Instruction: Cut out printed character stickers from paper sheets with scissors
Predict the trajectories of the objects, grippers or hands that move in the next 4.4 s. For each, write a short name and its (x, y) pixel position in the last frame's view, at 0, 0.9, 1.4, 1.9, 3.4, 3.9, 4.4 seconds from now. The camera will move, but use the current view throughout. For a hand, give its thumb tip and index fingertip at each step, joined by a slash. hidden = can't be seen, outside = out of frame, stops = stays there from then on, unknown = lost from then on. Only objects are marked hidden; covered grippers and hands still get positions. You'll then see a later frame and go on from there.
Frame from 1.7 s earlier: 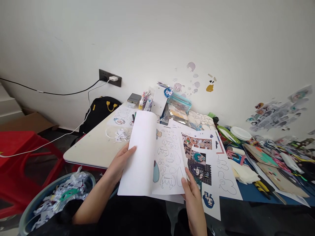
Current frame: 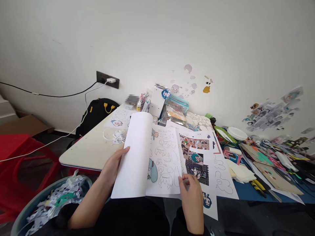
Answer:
stack of printed paper sheets: (138, 157) (142, 157) (147, 157) (156, 160) (153, 154) (149, 160) (139, 158)
sheet with teal-haired girl characters: (164, 162) (169, 159) (173, 156) (220, 163) (207, 169) stops
left hand: (132, 146)/(134, 141) (136, 147)/(135, 140) (152, 141)/(155, 143) (159, 147)/(163, 147) unknown
right hand: (180, 176)/(180, 182) (186, 173)/(184, 180) (190, 172)/(187, 177) (252, 194)/(251, 200) (148, 169)/(161, 153) unknown

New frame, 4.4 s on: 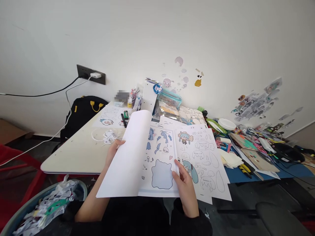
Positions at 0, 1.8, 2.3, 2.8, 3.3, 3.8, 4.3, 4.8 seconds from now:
stack of printed paper sheets: (133, 157) hidden (148, 153) (146, 156) (140, 158) (136, 159) hidden hidden
sheet with blue character parts: (159, 159) (198, 159) (201, 161) (201, 161) (201, 161) (201, 161) (201, 161) hidden
sheet with green character parts: hidden hidden hidden hidden (164, 159) (163, 159) (223, 164) (200, 161)
right hand: (175, 169)/(175, 159) (222, 176)/(224, 165) (139, 173)/(156, 151) (149, 167)/(158, 152) (179, 166)/(173, 162) (179, 167)/(173, 165) (255, 187)/(253, 186) (223, 179)/(220, 177)

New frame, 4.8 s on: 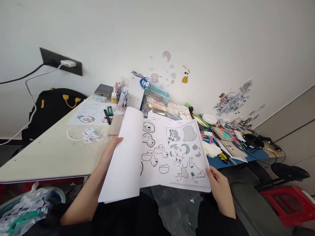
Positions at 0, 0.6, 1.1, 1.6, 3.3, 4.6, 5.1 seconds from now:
stack of printed paper sheets: hidden (135, 151) (135, 157) (127, 159) (130, 158) (134, 151) (127, 158)
right hand: (205, 168)/(203, 167) (129, 170)/(144, 149) (154, 159)/(154, 149) (169, 161)/(167, 156) (160, 158)/(159, 148) (128, 166)/(140, 147) (171, 158)/(167, 155)

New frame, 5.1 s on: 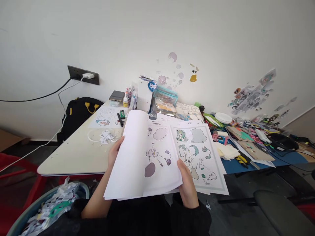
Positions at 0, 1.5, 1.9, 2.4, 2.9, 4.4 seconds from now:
stack of printed paper sheets: (138, 157) (147, 158) (147, 156) (147, 157) (148, 158) (143, 158)
left hand: (128, 138)/(130, 140) (138, 140)/(137, 145) (139, 142)/(142, 142) (148, 141)/(147, 143) (148, 141)/(148, 144) (143, 139)/(142, 146)
right hand: (180, 159)/(176, 156) (178, 160)/(174, 152) (169, 167)/(170, 153) (166, 171)/(175, 160) (183, 162)/(181, 158) (175, 155)/(169, 156)

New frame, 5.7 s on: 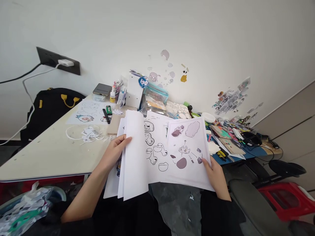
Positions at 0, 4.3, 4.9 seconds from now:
stack of printed paper sheets: (134, 155) (65, 172) (122, 161)
left hand: (133, 138)/(129, 145) (78, 124)/(78, 128) unknown
right hand: (203, 159)/(201, 156) (138, 168)/(148, 152) (140, 175)/(153, 149)

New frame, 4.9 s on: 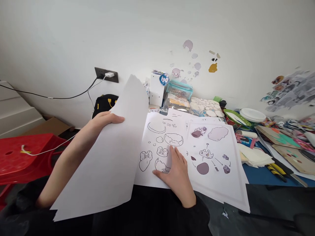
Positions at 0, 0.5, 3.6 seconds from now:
stack of printed paper sheets: (135, 153) (157, 153) (158, 152)
right hand: (156, 169)/(171, 146) (161, 175)/(172, 145) (186, 158)/(188, 152)

